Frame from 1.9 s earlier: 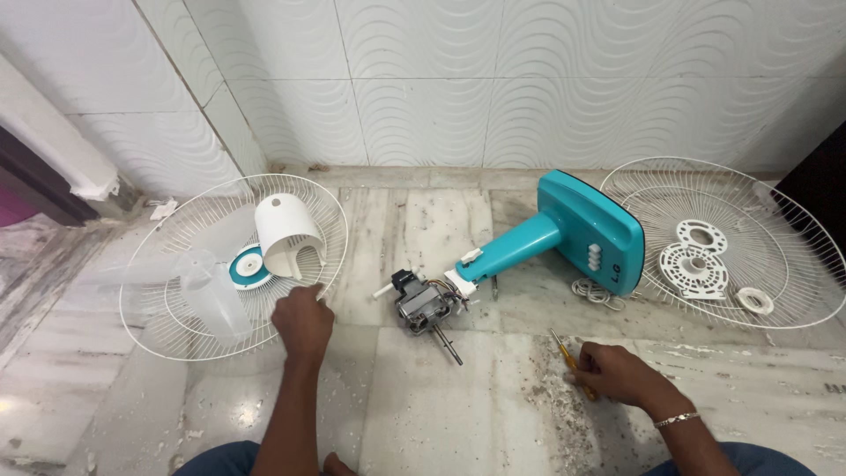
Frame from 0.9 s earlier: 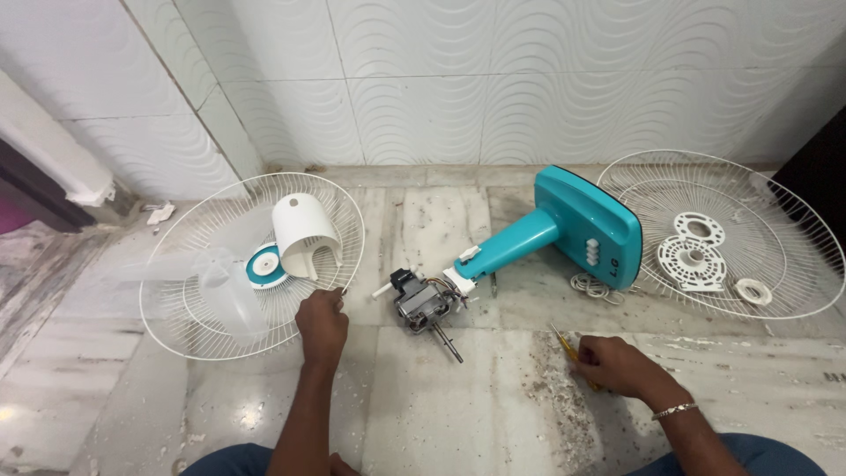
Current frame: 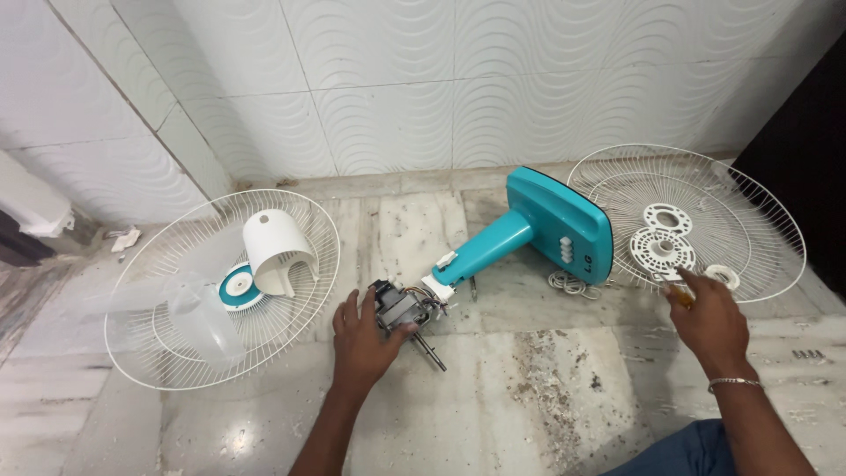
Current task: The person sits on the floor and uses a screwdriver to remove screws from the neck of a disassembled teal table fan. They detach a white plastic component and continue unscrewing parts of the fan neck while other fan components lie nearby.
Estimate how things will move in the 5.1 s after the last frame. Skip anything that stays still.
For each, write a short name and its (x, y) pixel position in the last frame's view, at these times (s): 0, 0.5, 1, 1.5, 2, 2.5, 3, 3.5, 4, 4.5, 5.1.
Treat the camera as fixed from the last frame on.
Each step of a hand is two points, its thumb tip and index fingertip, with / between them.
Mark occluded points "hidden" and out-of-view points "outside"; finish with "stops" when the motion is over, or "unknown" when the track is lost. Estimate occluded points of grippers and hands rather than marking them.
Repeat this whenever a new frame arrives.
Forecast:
yellow-handled screwdriver: (678, 295) (686, 294) (688, 291) (581, 296) (490, 352) (464, 366) (541, 320) (600, 255) (611, 294) (604, 314) (494, 352)
teal table fan body with motor: (501, 238) (501, 238) (501, 238) (501, 238) (501, 240) (504, 241) (503, 242) (499, 238) (517, 258) stops
left hand: (413, 327)/(370, 288) (410, 334)/(369, 287) (410, 334)/(369, 285) (403, 308)/(343, 278) (423, 334)/(374, 282) (419, 337)/(381, 294) (423, 344)/(377, 288) (420, 344)/(374, 285) (413, 350)/(379, 283) (410, 345)/(377, 280) (417, 345)/(375, 282)
right hand: (664, 291)/(679, 269) (674, 304)/(686, 308) (674, 303)/(689, 294) (553, 302)/(560, 287) (472, 350)/(467, 350) (439, 368)/(434, 367) (522, 314)/(520, 312) (582, 251)/(621, 216) (596, 300)/(633, 287) (587, 306)/(588, 302) (513, 346)/(517, 326)

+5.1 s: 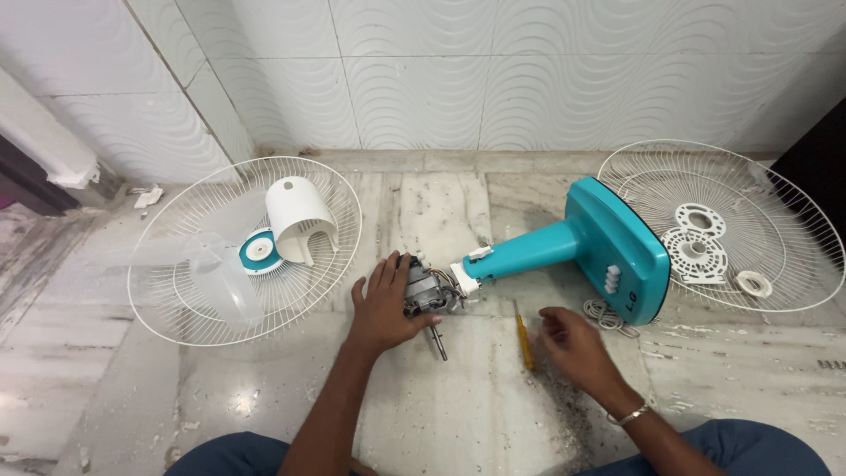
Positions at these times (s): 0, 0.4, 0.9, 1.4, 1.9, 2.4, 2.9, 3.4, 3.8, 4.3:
small white plastic knob: (480, 253) (480, 253) (480, 253) (480, 253) (480, 253) (480, 253) (487, 239) (487, 238) (492, 237) (487, 246)
left hand: (441, 322)/(404, 257) (436, 314)/(405, 255) (434, 317)/(410, 254) (448, 317)/(413, 249) (450, 298)/(433, 250) (456, 269)/(450, 249) (493, 258)/(472, 256) (493, 255)/(468, 255) (494, 249)/(479, 251) (477, 244)/(475, 266)
right hand: (538, 332)/(542, 313) (613, 289)/(630, 264) (621, 299)/(661, 268) (636, 285)/(687, 248) (537, 304)/(538, 264) (543, 287)/(545, 249) (548, 275)/(546, 245) stops

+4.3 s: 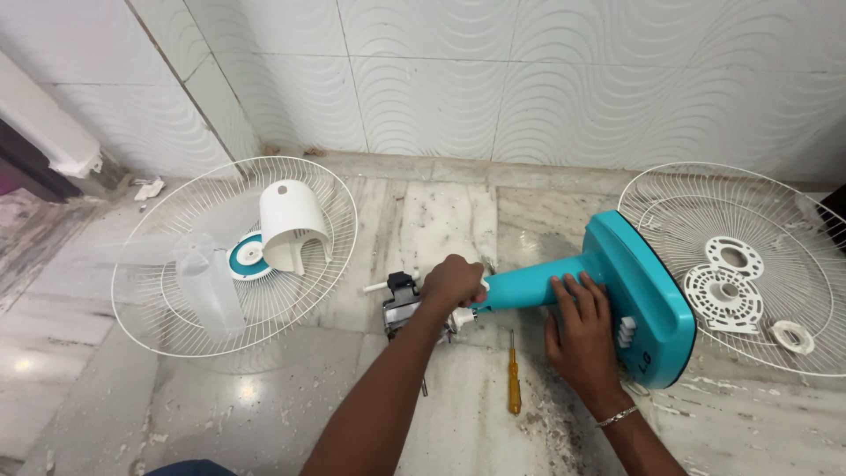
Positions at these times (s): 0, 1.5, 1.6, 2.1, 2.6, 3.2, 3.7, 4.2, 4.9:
left hand: (478, 271)/(475, 294) (495, 283)/(484, 273) (491, 293)/(477, 284) (494, 291)/(479, 290) (496, 287)/(478, 286) (493, 288)/(480, 284) (500, 277)/(480, 283) (488, 268)/(482, 278) (483, 285)/(480, 258)
right hand: (551, 317)/(554, 280) (548, 320)/(555, 279) (549, 320)/(555, 280) (530, 314)/(536, 270) (531, 311)/(545, 272) (526, 330)/(542, 278) (516, 362)/(541, 274) stops

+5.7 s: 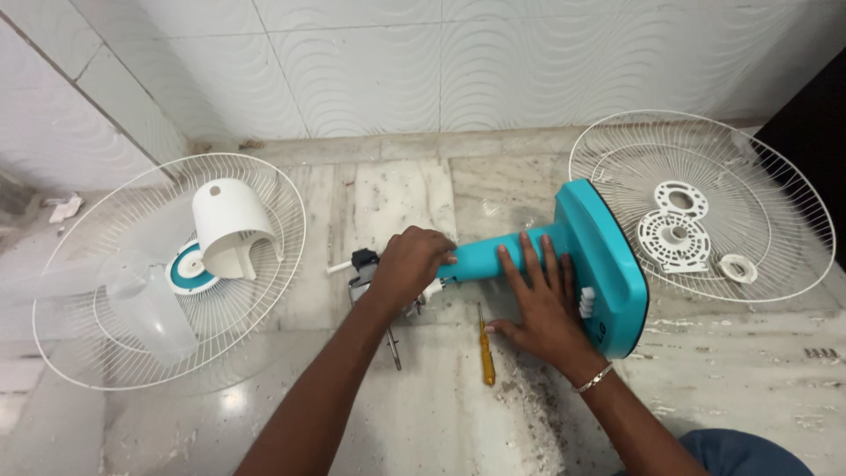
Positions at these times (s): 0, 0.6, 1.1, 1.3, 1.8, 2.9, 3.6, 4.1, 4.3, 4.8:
left hand: (454, 259)/(452, 252) (458, 246)/(446, 246) (453, 246)/(450, 244) (450, 247)/(448, 244) (450, 249)/(447, 241) (453, 264)/(449, 244) (464, 256)/(426, 268) (453, 243)/(428, 266) (452, 242)/(431, 264) (438, 263)/(448, 245)
right hand: (483, 331)/(499, 245) (482, 332)/(498, 243) (483, 329)/(496, 242) (482, 330)/(494, 241) (476, 338)/(494, 244) (485, 332)/(497, 249) (483, 348)/(495, 254) stops

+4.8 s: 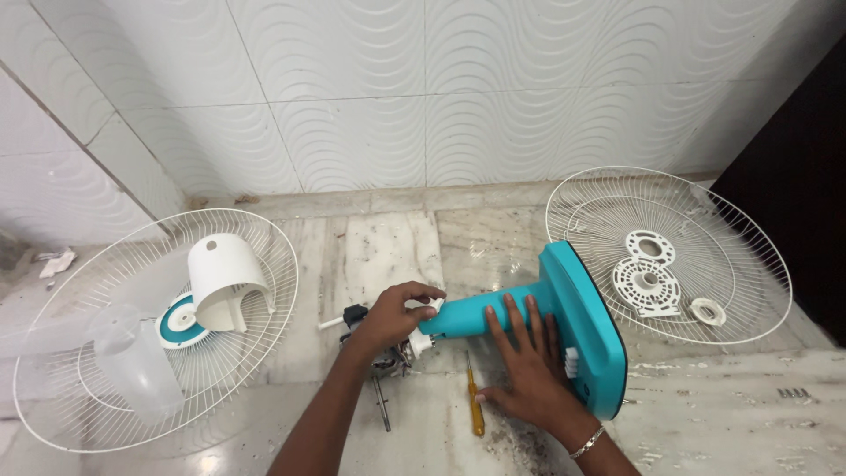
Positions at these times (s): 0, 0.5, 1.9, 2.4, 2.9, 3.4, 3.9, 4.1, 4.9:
left hand: (433, 314)/(442, 296) (440, 320)/(437, 297) (439, 309)/(439, 282) (449, 306)/(426, 309) (430, 295)/(428, 317) (443, 322)/(433, 298) (445, 302)/(414, 317) (434, 295)/(417, 314) (446, 306)/(421, 315)

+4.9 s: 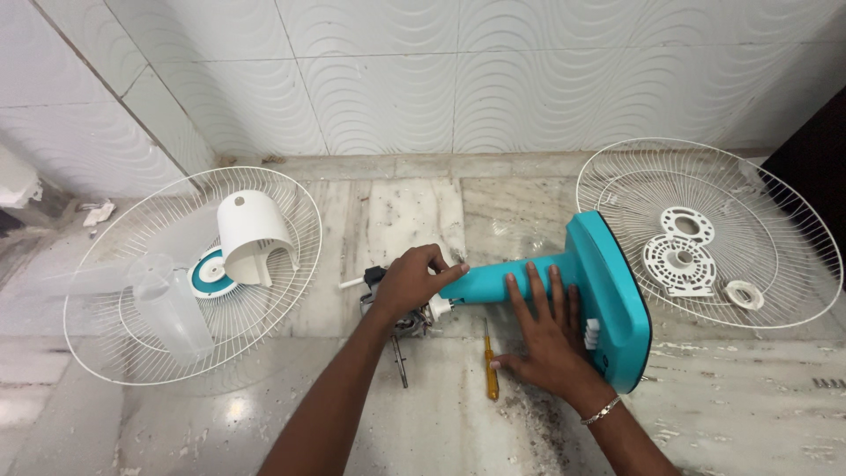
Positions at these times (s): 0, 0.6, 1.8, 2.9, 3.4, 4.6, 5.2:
small white plastic knob: (443, 267) (454, 271) (458, 261) (451, 263) (457, 271) (372, 296) (379, 287)
left hand: (466, 271)/(440, 278) (454, 250)/(445, 275) (474, 276)/(454, 254) (467, 265)/(456, 270) (460, 283)/(461, 267) (361, 284)/(374, 288) (362, 284)/(369, 281)
right hand: (491, 365)/(506, 272) (490, 366)/(508, 271) (491, 366)/(509, 271) (489, 369)/(509, 271) (490, 366)/(507, 271) (486, 363)/(504, 270) (479, 347)/(496, 282)

